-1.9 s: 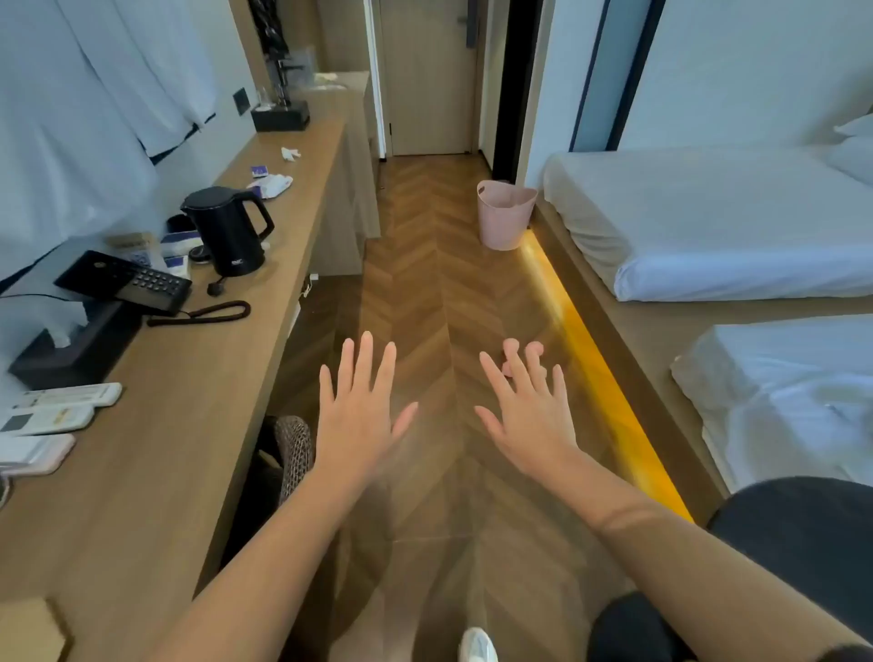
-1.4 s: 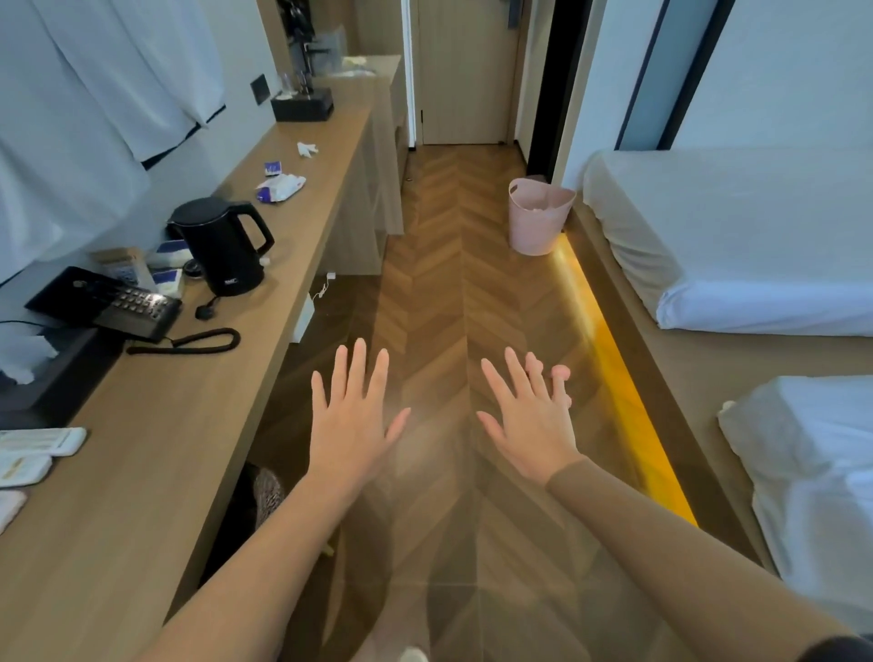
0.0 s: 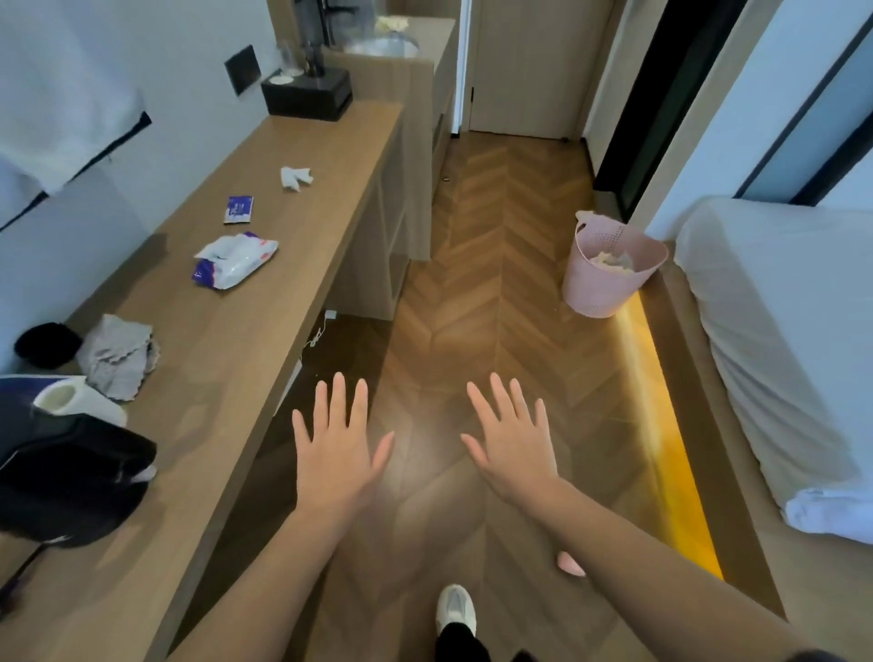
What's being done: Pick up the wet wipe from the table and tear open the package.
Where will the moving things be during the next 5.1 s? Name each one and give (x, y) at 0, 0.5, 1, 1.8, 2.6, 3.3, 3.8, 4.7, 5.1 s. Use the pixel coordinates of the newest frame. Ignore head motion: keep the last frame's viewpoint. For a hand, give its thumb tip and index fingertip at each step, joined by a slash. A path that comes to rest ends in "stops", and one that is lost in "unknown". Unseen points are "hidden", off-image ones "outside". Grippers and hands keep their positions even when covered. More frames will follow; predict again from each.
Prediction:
white wet wipe: (235, 252) (235, 252) (235, 252) (235, 252) (231, 230) (319, 227) (429, 256) (691, 449) (740, 420)
left hand: (392, 427)/(358, 383) (361, 318)/(326, 292) (298, 255)/(273, 252) (229, 240)/(196, 238) (219, 239)/(218, 235) (299, 212)/(302, 215) (418, 233)/(420, 240) (690, 408)/(684, 418) (735, 383)/(729, 393)
right hand: (463, 425)/(473, 380) (414, 313)/(416, 278) (344, 249)/(343, 224) (252, 229)/(236, 215) (243, 224)/(239, 219) (322, 215)/(318, 225) (444, 242)/(441, 253) (723, 437)/(703, 453) (769, 409)/(752, 423)

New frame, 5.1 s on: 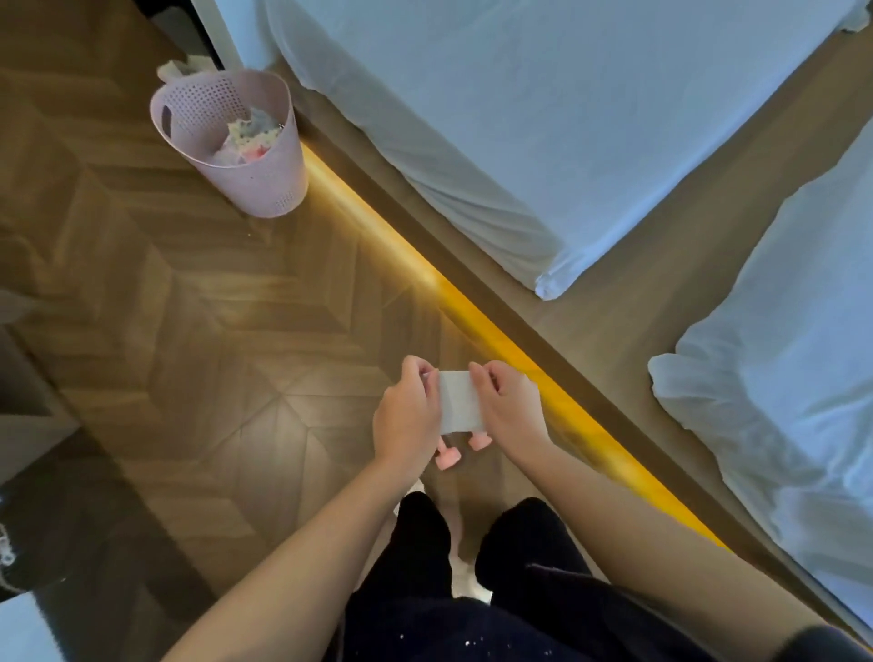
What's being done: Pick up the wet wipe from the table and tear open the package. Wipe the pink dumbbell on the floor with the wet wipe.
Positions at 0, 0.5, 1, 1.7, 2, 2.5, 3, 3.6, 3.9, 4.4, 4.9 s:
white wet wipe: (460, 401) (428, 345) (447, 401) (408, 429) (425, 430) (444, 412) (406, 402) (406, 435) (456, 451) (480, 461) (480, 469)
pink dumbbell: (441, 445) (441, 445) (441, 445) (441, 445) (441, 445) (441, 445) (435, 436) (446, 455) (492, 471) (515, 476) (504, 476)
left hand: (428, 367)/(431, 378) (387, 348)/(394, 352) (416, 420)/(422, 421) (397, 446)/(399, 448) (416, 447)/(415, 451) (438, 436)/(434, 440) (428, 425)/(421, 432) (435, 438)/(428, 449) (462, 459)/(467, 465) (496, 446)/(475, 473) (488, 446)/(467, 473)
right hand: (474, 363)/(472, 389) (409, 315)/(426, 329) (418, 383)/(443, 383) (389, 428)/(404, 421) (403, 432)/(419, 420) (434, 413)/(432, 421) (402, 402)/(403, 403) (400, 435)/(409, 430) (442, 452)/(463, 441) (468, 456)/(489, 456) (472, 461)/(481, 470)

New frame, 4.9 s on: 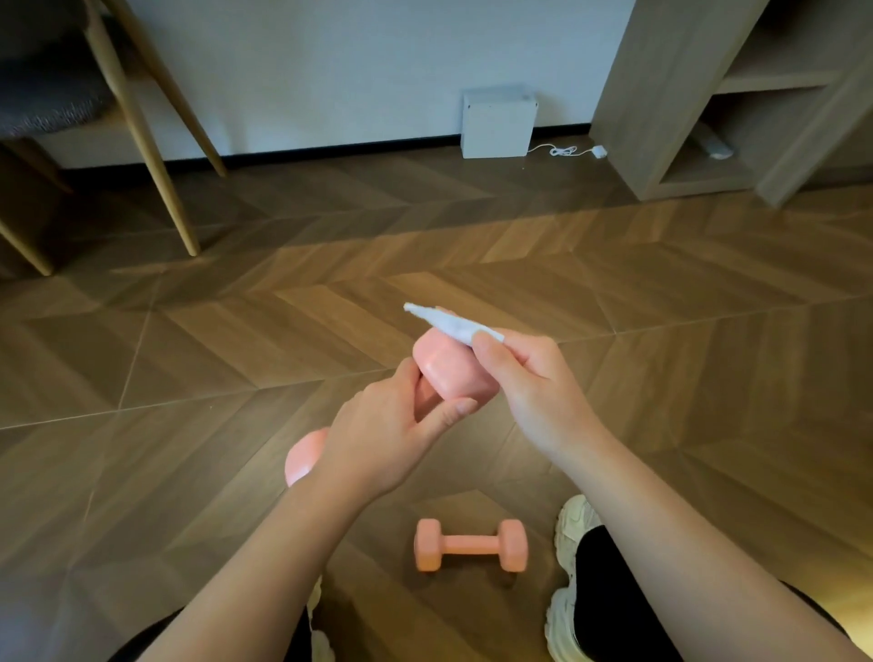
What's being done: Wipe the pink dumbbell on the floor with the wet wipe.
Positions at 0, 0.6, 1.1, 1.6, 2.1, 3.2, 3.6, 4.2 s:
white wet wipe: (454, 325) (461, 314) (459, 340) (461, 330) (463, 334) (461, 348) (461, 365) (476, 364)
pink dumbbell: (390, 410) (387, 403) (372, 422) (370, 413) (379, 417) (374, 427) (375, 437) (390, 440)
left hand: (478, 395)/(438, 367) (468, 386)/(435, 367) (438, 377)/(421, 376) (441, 376)/(418, 367) (472, 420)/(427, 390) (467, 427)/(422, 403) (461, 404)/(424, 410) (437, 369)/(420, 405)
right hand: (474, 333)/(444, 346) (478, 325)/(450, 347) (472, 351)/(457, 389) (476, 340)/(441, 355) (473, 341)/(457, 381) (476, 360)/(466, 403) (479, 371)/(463, 403) (485, 367)/(505, 414)

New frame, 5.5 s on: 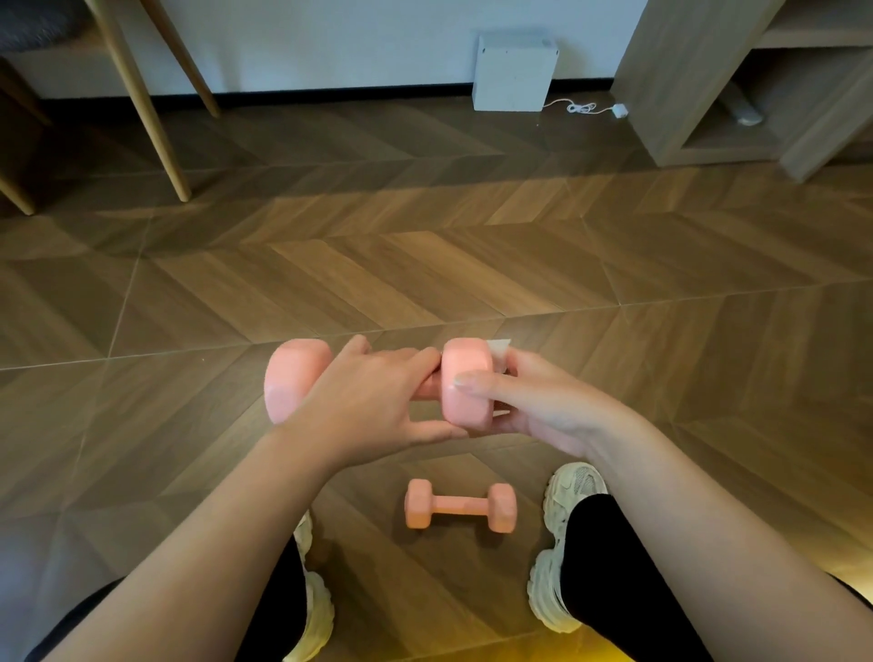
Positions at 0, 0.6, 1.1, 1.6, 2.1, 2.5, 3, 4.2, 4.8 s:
white wet wipe: (499, 354) (525, 351) (440, 323) (441, 315) (424, 326) (446, 350) (419, 374) (443, 354) (426, 366)
pink dumbbell: (383, 384) (406, 295) (335, 329) (323, 320) (321, 323) (337, 319) (329, 323) stops
left hand: (469, 423)/(429, 382) (382, 266)/(411, 295) (335, 273)/(321, 306) (326, 269)/(310, 299) (327, 274)/(308, 301) (349, 269)/(327, 301) (327, 260)/(316, 296) (326, 264)/(310, 299) (319, 265)/(305, 297)
right hand: (448, 381)/(437, 362) (490, 310)/(468, 307) (418, 360)/(425, 311) (407, 393)/(408, 307) (422, 371)/(408, 311) (426, 346)/(389, 356) (399, 393)/(401, 332) (413, 340)/(396, 340) (391, 364)/(397, 324)

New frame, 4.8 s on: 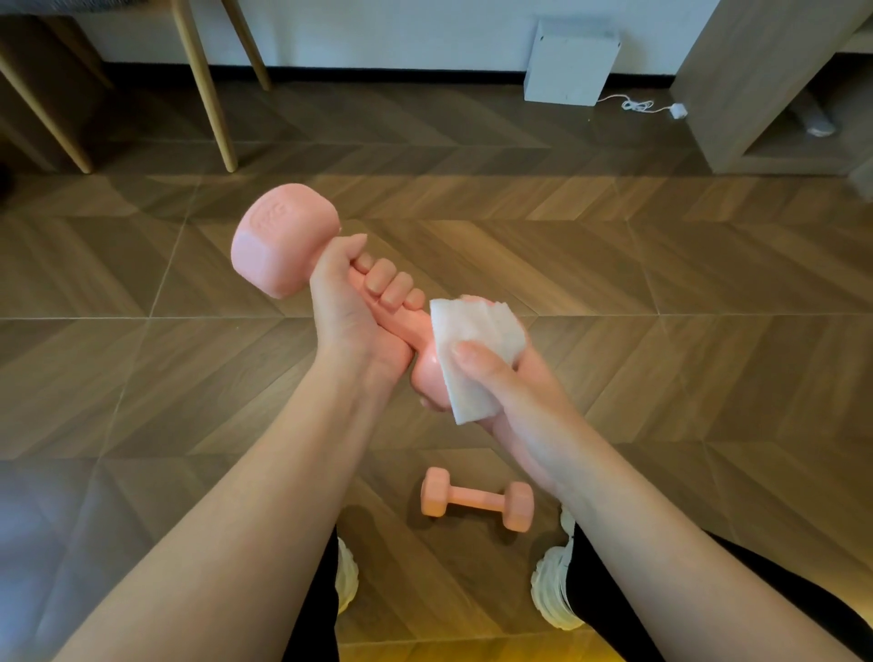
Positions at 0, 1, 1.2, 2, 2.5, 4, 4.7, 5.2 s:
white wet wipe: (475, 355) (470, 352) (472, 342) (479, 346) (483, 352) (486, 346) (483, 345) (502, 333)
pink dumbbell: (374, 302) (375, 304) (374, 307) (385, 310) (396, 312) (390, 307) stops
left hand: (375, 242)/(361, 273) (370, 235)/(363, 271) (368, 248)/(357, 280) (383, 255)/(368, 282) (386, 256)/(380, 282) (387, 249)/(371, 283) stops
right hand: (443, 349)/(447, 310) (450, 346)/(438, 321) (449, 330)/(441, 313) (457, 332)/(449, 317) (454, 342)/(473, 308) (461, 330)/(452, 320) (459, 329)/(464, 307) (485, 306)/(471, 297)

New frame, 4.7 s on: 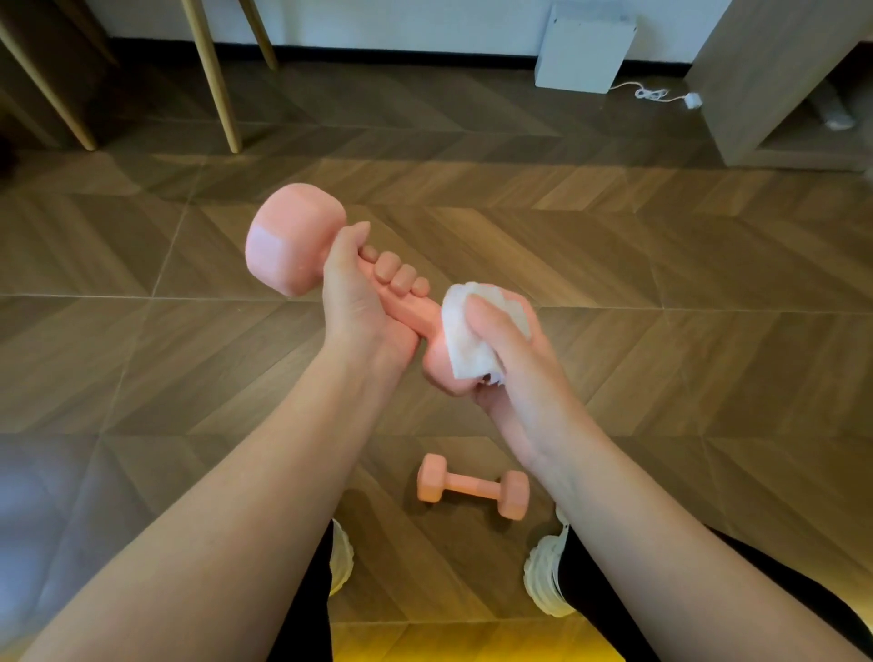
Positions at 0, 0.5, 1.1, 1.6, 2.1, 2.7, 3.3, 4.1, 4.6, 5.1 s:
white wet wipe: (482, 329) (501, 318) (485, 323) (472, 328) (478, 319) (479, 331) (476, 336) (498, 322) (485, 327) (486, 323)
right hand: (457, 311)/(463, 291) (485, 289)/(471, 280) (453, 311)/(466, 288) (439, 327)/(469, 281) (455, 301)/(456, 278) (454, 334)/(459, 298) (445, 321)/(448, 308) (492, 301)/(449, 302) (463, 311)/(449, 306) (462, 312)/(453, 299)

